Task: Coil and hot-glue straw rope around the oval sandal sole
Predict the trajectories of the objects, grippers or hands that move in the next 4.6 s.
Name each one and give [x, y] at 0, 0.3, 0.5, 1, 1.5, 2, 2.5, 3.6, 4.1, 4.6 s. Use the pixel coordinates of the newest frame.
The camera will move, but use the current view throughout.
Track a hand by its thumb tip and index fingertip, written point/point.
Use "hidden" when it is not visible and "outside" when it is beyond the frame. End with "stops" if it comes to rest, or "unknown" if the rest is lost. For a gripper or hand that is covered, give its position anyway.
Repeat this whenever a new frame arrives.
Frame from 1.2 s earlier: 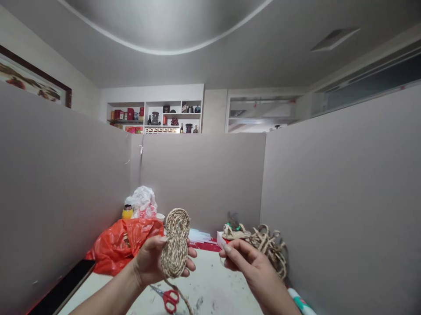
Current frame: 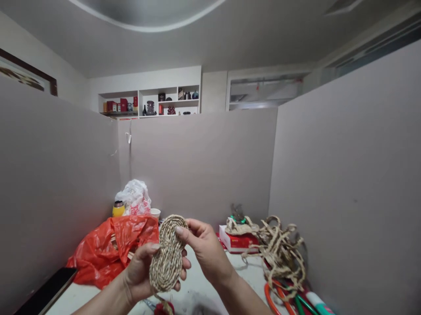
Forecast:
oval coiled straw rope sandal sole: [168, 254] [167, 252] [166, 253] [168, 250] [169, 251] [169, 250] [176, 251] [167, 269] [167, 263] [170, 258]
left hand: [159, 247]/[184, 254] [158, 247]/[184, 253] [156, 246]/[183, 253] [160, 245]/[185, 249] [159, 245]/[184, 253] [160, 243]/[185, 250] [169, 249]/[188, 247] [167, 235]/[162, 230] [166, 236]/[161, 233] [171, 240]/[167, 234]
right hand: [175, 227]/[175, 235] [180, 227]/[174, 229] [194, 212]/[180, 218] [186, 227]/[189, 237] [194, 219]/[199, 234] [194, 218]/[194, 201] [182, 236]/[183, 236] [171, 244]/[169, 241] [165, 243]/[163, 244] [168, 244]/[171, 247]

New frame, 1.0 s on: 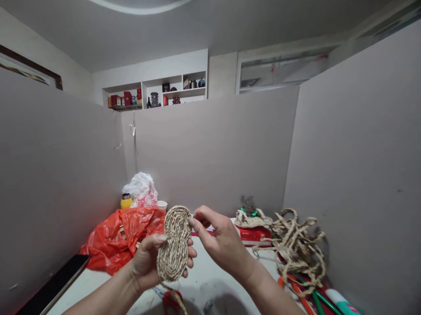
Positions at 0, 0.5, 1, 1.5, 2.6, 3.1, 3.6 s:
oval coiled straw rope sandal sole: [174, 243] [174, 244] [175, 243] [182, 245] [173, 262] [173, 256] [176, 251]
left hand: [166, 238]/[192, 243] [164, 238]/[191, 247] [165, 236]/[192, 244] [174, 242]/[195, 240] [173, 228]/[168, 223] [172, 229]/[166, 226] [177, 233]/[173, 227]
right hand: [192, 220]/[196, 230] [200, 212]/[206, 228] [201, 211]/[201, 193] [188, 229]/[189, 230] [177, 237]/[175, 234] [170, 236]/[169, 237] [174, 237]/[177, 240]

